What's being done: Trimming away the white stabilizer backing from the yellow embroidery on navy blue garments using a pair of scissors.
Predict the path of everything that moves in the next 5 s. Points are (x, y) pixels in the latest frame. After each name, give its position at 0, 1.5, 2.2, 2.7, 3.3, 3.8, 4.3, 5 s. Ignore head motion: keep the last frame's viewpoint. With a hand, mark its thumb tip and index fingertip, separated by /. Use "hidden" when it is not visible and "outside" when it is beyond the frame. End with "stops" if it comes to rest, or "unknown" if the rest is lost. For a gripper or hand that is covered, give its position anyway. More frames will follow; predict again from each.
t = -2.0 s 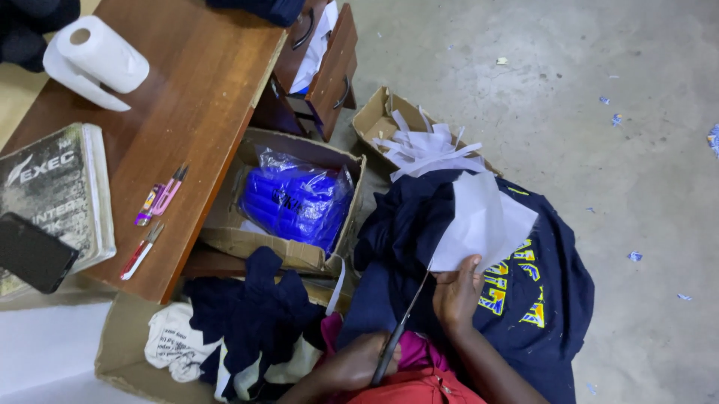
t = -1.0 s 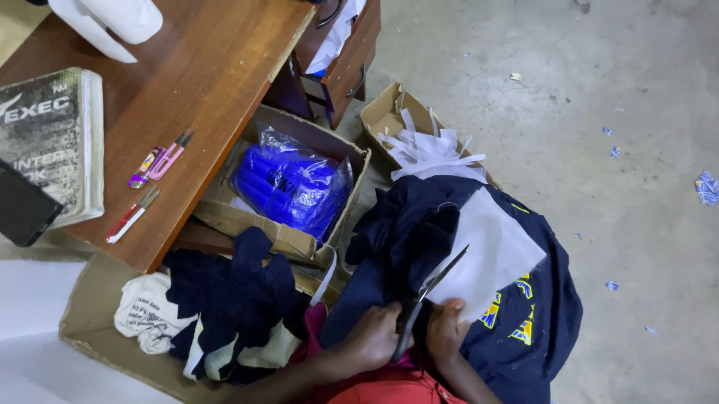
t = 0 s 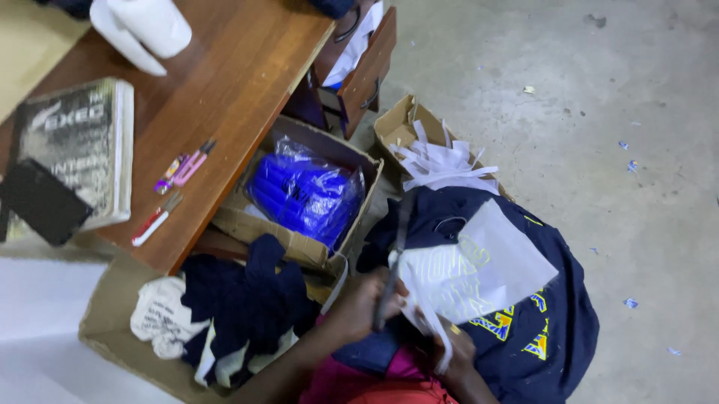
large black-handled scissors: (397, 260) (478, 238) (415, 316) (436, 309) (427, 294) (441, 315) (456, 315) (489, 281)
white stabilizer backing sheet: (494, 260) (526, 252) (529, 264) (528, 290) (483, 319) (498, 319) (492, 340) (506, 342)
navy shirt with yellow embroidery: (433, 241) (462, 268) (443, 266) (444, 270) (440, 262) (444, 272) (450, 270) (453, 254)
left hand: (402, 301)/(404, 292) (481, 289)/(487, 270) (383, 350)/(374, 343) (405, 337)/(399, 333) (384, 311)/(389, 294) (405, 344)/(399, 340) (418, 336)/(415, 328) (455, 301)/(454, 290)
right hand: (427, 340)/(428, 315) (481, 283)/(470, 288) (496, 297)/(488, 305) (464, 327)/(462, 306) (489, 368)/(499, 328) (486, 339)/(487, 330) (490, 350)/(489, 337) (500, 348)/(496, 345)

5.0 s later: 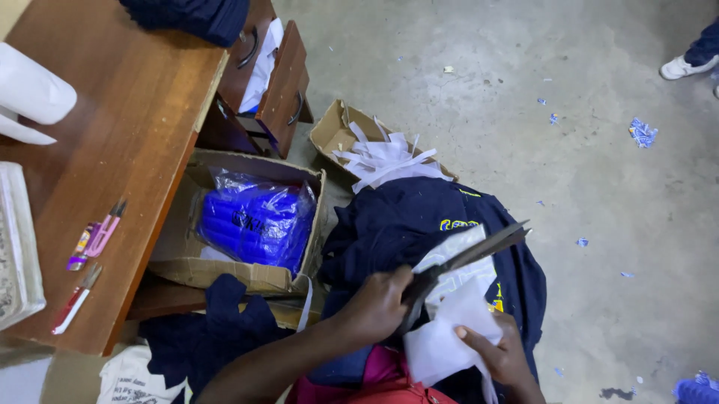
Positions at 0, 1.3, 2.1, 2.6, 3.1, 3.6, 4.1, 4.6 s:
large black-handled scissors: (438, 270) (224, 279) (389, 244) (344, 187) (429, 252) (416, 180) (322, 164) (294, 179)
white stabilizer backing sheet: (452, 334) (427, 189) (391, 89) stops
navy shirt with yellow embroidery: (410, 247) (439, 269) (439, 269) (446, 265) (448, 261) (435, 262) (479, 200) (424, 178)
left hand: (410, 299)/(408, 288) (222, 327)/(215, 325) (371, 245)/(373, 241) (348, 208)/(351, 196) (404, 244)/(404, 239) (430, 199)/(429, 200) (357, 207)/(346, 204) (332, 230)/(323, 230)
right hand: (465, 332)/(462, 329) (429, 166)/(426, 163) (533, 234)/(523, 228) (516, 300)/(511, 292) (552, 319)/(537, 319) (451, 328)/(475, 315) (571, 186)/(561, 174) (438, 249)/(446, 242)

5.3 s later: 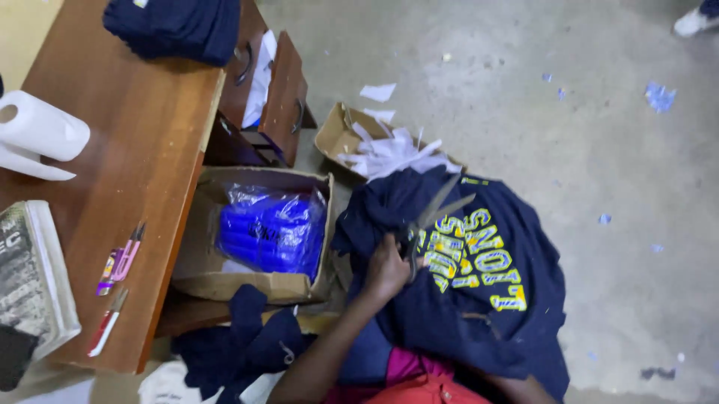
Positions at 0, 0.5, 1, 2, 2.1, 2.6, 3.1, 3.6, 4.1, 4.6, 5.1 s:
large black-handled scissors: (421, 224) (320, 277) (379, 259) (393, 349) (386, 364) (444, 371) (433, 382) (428, 371) (428, 371) hidden hidden
navy shirt with yellow embroidery: (421, 247) (408, 262) (411, 280) (423, 268) (427, 270) (459, 250) (482, 230) (461, 284) (460, 283) (451, 312) (466, 310)
red and white thread snips: (108, 323) (108, 323) (108, 323) (108, 323) (108, 323) (108, 323) (108, 323) (111, 331) (306, 309) (406, 312) (402, 322)
left hand: (411, 262)/(396, 246) (308, 305)/(305, 297) (350, 267)/(348, 256) (368, 388)/(364, 371) (354, 379)/(357, 350) (411, 374)/(405, 372) (394, 378)/(392, 373) (116, 341)/(99, 335) (297, 308)/(306, 295) (418, 314)/(409, 308) (407, 317)/(424, 301)
right hand: (432, 353)/(433, 337) (426, 323)/(435, 326) (446, 324)/(455, 322) (447, 253)/(439, 255) (460, 249)/(451, 248) (487, 250)/(479, 247) (505, 253)/(492, 242) (505, 303)/(489, 291) (506, 303)/(490, 289) (498, 355)/(479, 330) (515, 338)/(499, 309)

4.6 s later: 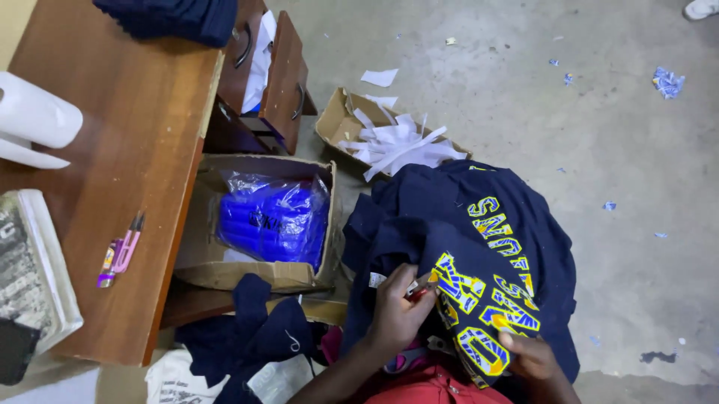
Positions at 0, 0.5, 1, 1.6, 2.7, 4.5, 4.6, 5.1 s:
navy shirt with yellow embroidery: (461, 292) (478, 290) (475, 292) (477, 292) (471, 297) hidden (466, 305) (468, 307)
red and white thread snips: (419, 288) (416, 297) (429, 291) (432, 292) (441, 293) (438, 287) stops
left hand: (432, 291)/(423, 284) (421, 293)/(439, 276) (430, 284)/(433, 280) (428, 289)/(434, 282) (433, 306)/(440, 275) (430, 302)/(436, 272) stops
right hand: (509, 333)/(490, 309) (527, 316)/(511, 288) (524, 319)/(503, 293) (521, 318)/(499, 295) (513, 323)/(495, 298) unknown

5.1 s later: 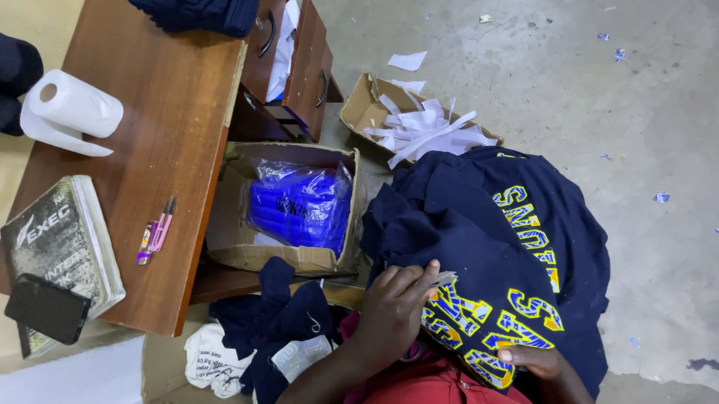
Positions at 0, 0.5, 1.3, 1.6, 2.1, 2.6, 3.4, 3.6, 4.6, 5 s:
navy shirt with yellow embroidery: (477, 301) (471, 294) (478, 291) (476, 294) (479, 293) (481, 293) (472, 283) (472, 283) (461, 275) (461, 276)
red and white thread snips: (442, 279) (451, 287) (463, 293) (456, 285) (459, 289) (461, 287) (476, 296) stops
left hand: (428, 293)/(437, 265) (438, 299)/(445, 270) (449, 306)/(459, 278) (445, 301)/(451, 270) (447, 300)/(457, 274) (450, 300)/(459, 274) (456, 311)/(474, 283) (458, 305)/(470, 281) (464, 306)/(471, 276) (466, 306)/(476, 280)
right hand: (505, 357)/(492, 322) (495, 339)/(484, 311) (499, 332)/(489, 303) (496, 339)/(486, 315) (502, 339)/(492, 312) (504, 338)/(494, 308) (502, 310)/(494, 301) (503, 313)/(495, 303) (480, 319)/(476, 315) (481, 321)/(478, 319)

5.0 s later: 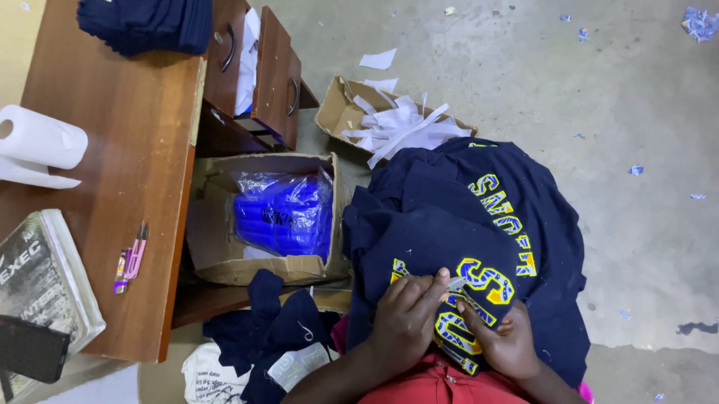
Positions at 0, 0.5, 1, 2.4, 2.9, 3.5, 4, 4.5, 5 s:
navy shirt with yellow embroidery: (440, 269) (446, 264) (447, 264) (444, 267) (443, 267) (441, 266) (441, 262) (451, 254) (450, 259)
red and white thread snips: (452, 285) (442, 277) (464, 290) (468, 295) (467, 295) (468, 294) (464, 291) (454, 282) (463, 284)
left hand: (443, 299)/(448, 272) (437, 292)/(441, 264) (456, 302)/(461, 281) (456, 310)/(463, 289) (456, 307)/(462, 289) (456, 306)/(463, 288) (450, 300)/(458, 280) (446, 289)/(451, 268) (455, 297)/(462, 278)
right hand: (463, 311)/(460, 310) (499, 276)/(486, 262) (501, 266)/(478, 267) (503, 262)/(471, 284) (501, 261)/(472, 287) (499, 257)/(464, 273) (499, 248)/(468, 268) (496, 264)/(476, 262) (494, 262)/(475, 266)

